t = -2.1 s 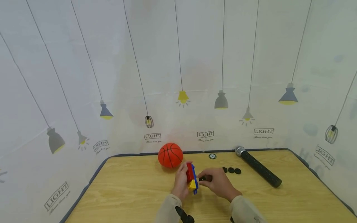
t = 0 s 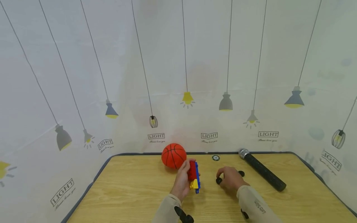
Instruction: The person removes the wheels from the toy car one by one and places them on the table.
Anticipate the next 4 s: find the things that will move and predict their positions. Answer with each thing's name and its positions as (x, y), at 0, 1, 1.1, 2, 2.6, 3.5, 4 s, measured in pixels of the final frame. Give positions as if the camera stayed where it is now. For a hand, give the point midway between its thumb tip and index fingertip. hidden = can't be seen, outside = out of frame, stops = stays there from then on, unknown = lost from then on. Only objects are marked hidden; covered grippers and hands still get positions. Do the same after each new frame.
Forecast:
red, yellow and blue toy car: (195, 176) (195, 177) (195, 177) (195, 177) (196, 177) (198, 172) (202, 176)
small black toy wheel: (219, 181) (221, 173) (220, 173) (221, 171) (220, 172) hidden hidden
left hand: (191, 157) (191, 158) (192, 158) (192, 158) (190, 158) (191, 159) (194, 171)
right hand: (218, 178) (220, 171) (220, 171) (221, 168) (211, 159) (203, 169) (210, 172)

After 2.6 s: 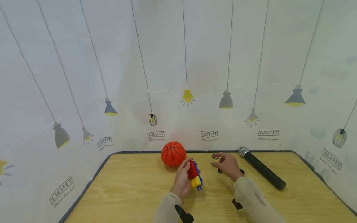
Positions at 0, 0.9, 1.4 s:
left hand: (190, 157) (190, 158) (193, 169)
right hand: (211, 158) (203, 168) (210, 170)

